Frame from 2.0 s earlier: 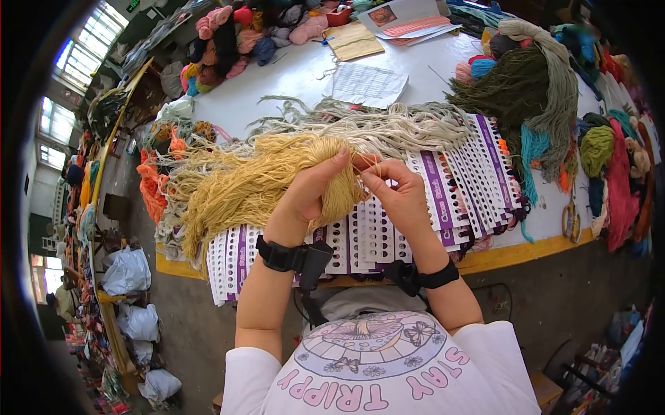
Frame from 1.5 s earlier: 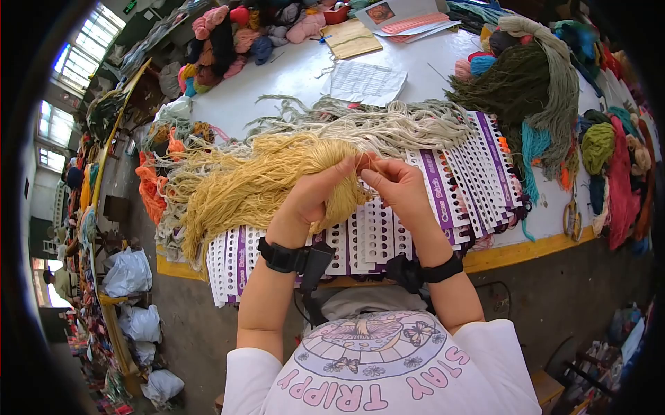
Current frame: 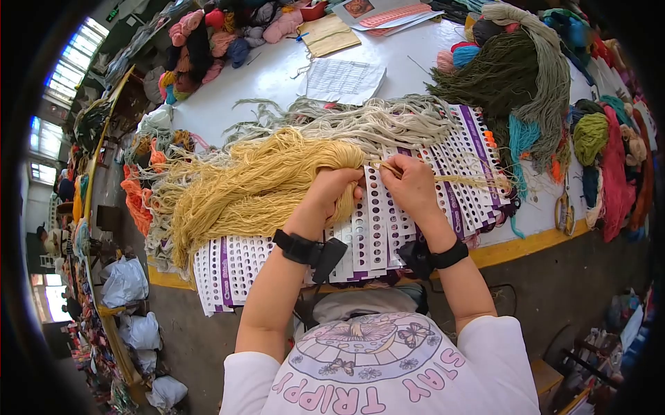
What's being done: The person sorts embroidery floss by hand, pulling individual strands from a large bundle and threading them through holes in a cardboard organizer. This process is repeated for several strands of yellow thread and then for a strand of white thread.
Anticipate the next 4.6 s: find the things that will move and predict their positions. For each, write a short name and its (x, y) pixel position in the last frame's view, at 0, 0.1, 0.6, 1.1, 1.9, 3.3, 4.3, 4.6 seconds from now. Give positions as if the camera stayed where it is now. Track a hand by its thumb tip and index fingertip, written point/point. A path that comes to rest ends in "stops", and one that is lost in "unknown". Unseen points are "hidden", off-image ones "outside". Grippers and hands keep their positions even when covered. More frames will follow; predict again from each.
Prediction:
large yellow floss bundle: (265, 182) (265, 182) (262, 183) (258, 183) (242, 191) (247, 188) stops
left hand: (364, 173)/(366, 176) (366, 171)/(370, 175) (355, 163)/(359, 164) (333, 153)/(334, 159) (322, 159)/(353, 161) (323, 155)/(344, 156) (337, 164)/(344, 160) (336, 166)/(345, 161)
right hand: (386, 169)/(387, 169) (385, 169)/(387, 168) (381, 172)/(384, 169) (384, 160)/(388, 165) (344, 176)/(339, 178) (351, 180)/(348, 175) stops

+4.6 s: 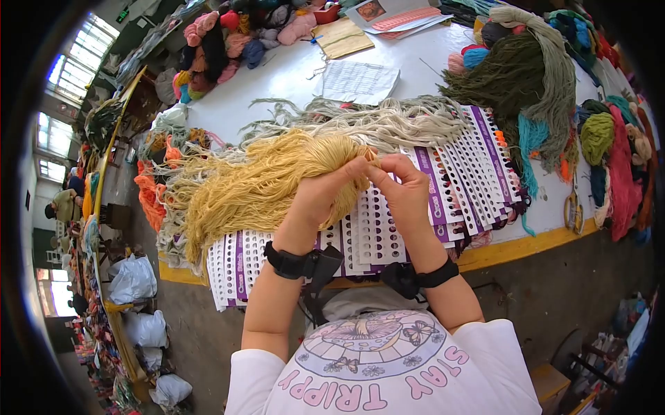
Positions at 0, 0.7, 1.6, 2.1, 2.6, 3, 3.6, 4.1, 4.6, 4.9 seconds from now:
large yellow floss bundle: (272, 175) (272, 175) (272, 179) (273, 180) (232, 173) (293, 171) (295, 170) (297, 169) (292, 171) (289, 169)
yellow floss strand: hidden hidden hidden hidden hidden (475, 164) (466, 163) (465, 163) (461, 162) (457, 159)
left hand: (358, 158)/(366, 154) (358, 159)/(367, 152) (354, 159)/(362, 157) (351, 157)/(363, 159) (254, 135)/(267, 137) (398, 155)/(402, 154) (392, 162)/(392, 164) (393, 160)/(396, 163) (383, 156)/(381, 157) (368, 149)/(378, 148)
right hand: (370, 170)/(371, 168) (368, 170)/(367, 170) (384, 163)/(374, 164) (382, 167)/(380, 164) (562, 125)/(551, 126) (402, 153)/(399, 154) (405, 154)/(406, 153) (405, 153)/(407, 153) (412, 153)/(406, 155) (409, 160)/(410, 166)

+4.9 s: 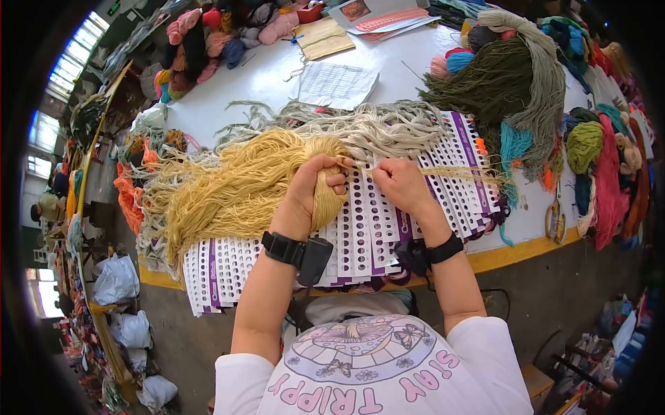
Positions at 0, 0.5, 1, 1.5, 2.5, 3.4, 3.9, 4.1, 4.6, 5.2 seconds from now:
large yellow floss bundle: (256, 182) (249, 173) (205, 211) (207, 218) (227, 208) (228, 184) (263, 179) stops
yellow floss strand: (431, 171) (330, 165) hidden hidden hidden hidden hidden hidden hidden hidden
yellow floss strand: hidden hidden hidden hidden hidden (407, 168) (463, 184) (456, 180) (449, 176) (446, 175)
left hand: (336, 160)/(347, 159) (225, 129)/(229, 134) (276, 169)/(319, 165) (278, 177)/(319, 172) (308, 173)/(339, 179) (170, 165)/(189, 140) (379, 160)/(382, 159) (376, 162)/(378, 163) (371, 165)/(371, 172) (371, 166)/(373, 173)
right hand: (381, 170)/(381, 176) (380, 162)/(384, 158) (305, 190)/(303, 186) (320, 194)/(315, 195) (330, 198)/(329, 200) (503, 175)/(498, 175) (401, 146)/(383, 153) (380, 164)/(378, 160) (382, 157)/(386, 157) (384, 168)/(388, 165)

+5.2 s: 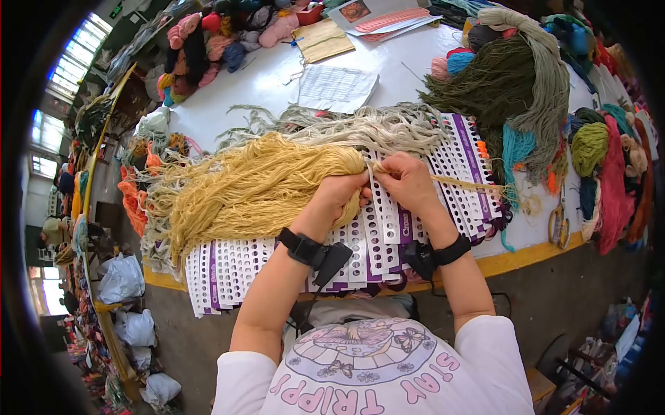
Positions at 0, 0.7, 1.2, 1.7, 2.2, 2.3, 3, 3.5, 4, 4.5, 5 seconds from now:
large yellow floss bundle: (265, 187) (269, 186) (232, 193) (237, 204) (235, 207) (237, 205) (242, 200) (245, 198) (211, 192) (270, 179) (270, 180)
yellow floss strand: (445, 181) (448, 179) (317, 175) hidden hidden hidden hidden hidden hidden hidden hidden
yellow floss strand: hidden hidden hidden hidden hidden hidden hidden hidden (490, 213) (463, 185) (460, 184)
left hand: (368, 172)/(370, 179) (382, 179)/(382, 177) (213, 146)/(225, 145) (319, 169)/(352, 174) (309, 170)/(346, 175) (311, 171)/(348, 174) (322, 173)/(349, 173) (333, 174)/(349, 172) (180, 153)/(191, 135) (382, 159)/(383, 163) (374, 166)/(376, 174)
right hand: (380, 174)/(384, 170) (384, 163)/(388, 170) (380, 172)/(381, 165) (347, 189)/(340, 185) (355, 189)/(348, 187) (347, 190)/(343, 190) (348, 185)/(343, 182) (353, 189)/(351, 186) (598, 190)/(595, 193) (393, 157)/(392, 154) (394, 152)/(395, 154)

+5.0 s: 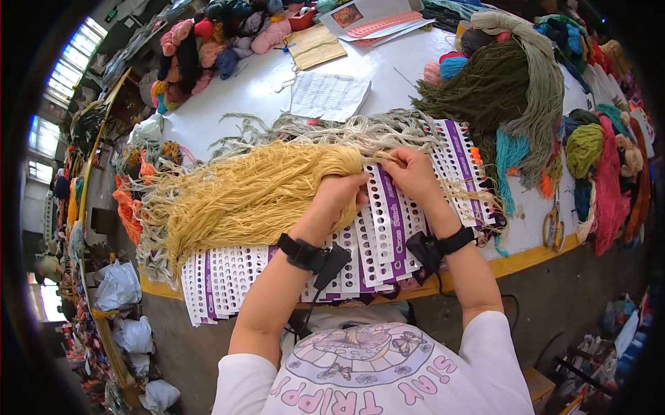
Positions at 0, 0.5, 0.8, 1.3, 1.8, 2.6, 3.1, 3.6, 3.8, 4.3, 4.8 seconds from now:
large yellow floss bundle: (262, 192) (264, 190) (257, 189) (248, 171) (213, 203) (215, 216) (172, 299) (227, 244) (227, 244) (223, 250) (224, 251)
yellow floss strand: (452, 193) (448, 192) (440, 182) (332, 159) hidden hidden hidden hidden hidden hidden hidden
left hand: (366, 177)/(367, 184) (371, 166)/(371, 173) (344, 154)/(351, 158) (226, 128)/(227, 135) (265, 175)/(266, 168) (210, 160)/(220, 161) (249, 270)/(311, 170) (332, 204)/(368, 205) (328, 208)/(364, 207) (323, 224)/(358, 213) (320, 225)/(354, 218)
right hand: (385, 162)/(387, 163) (379, 169)/(380, 166) (384, 168)/(388, 167) (382, 166)/(390, 156) (398, 163)/(407, 125) (407, 156)/(420, 124) (408, 182)/(412, 167) (365, 218)/(356, 215) (355, 223)/(347, 219) (340, 236)/(339, 233) (341, 238)/(338, 229)

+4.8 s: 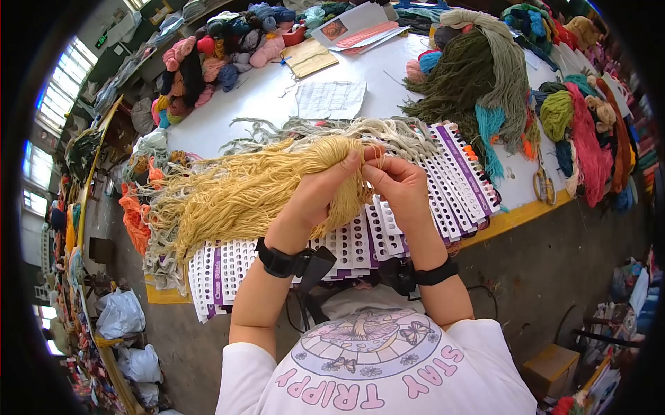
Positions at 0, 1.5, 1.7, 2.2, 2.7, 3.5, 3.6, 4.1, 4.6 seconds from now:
large yellow floss bundle: (265, 189) (302, 166) (307, 164) (302, 170) (305, 170) (279, 163) (288, 158) (296, 162) (286, 171)
yellow floss strand: hidden (473, 159) (473, 161) (470, 165) (471, 165) (407, 162) (361, 157) hidden hidden
left hand: (356, 148)/(378, 151) (410, 148)/(410, 153) (410, 151)/(409, 155) (409, 164)/(406, 173) (405, 163)/(406, 169) (346, 123)/(344, 132) (274, 111)/(276, 116) (390, 126)/(404, 137) (371, 131)/(394, 139)
right hand: (368, 170)/(364, 166) (426, 142)/(409, 146) (411, 153)/(405, 148) (420, 159)/(418, 159) (414, 165)/(414, 163) (416, 155)/(416, 157) (413, 157)/(415, 156) (395, 151)/(389, 152) (405, 152)/(397, 152)

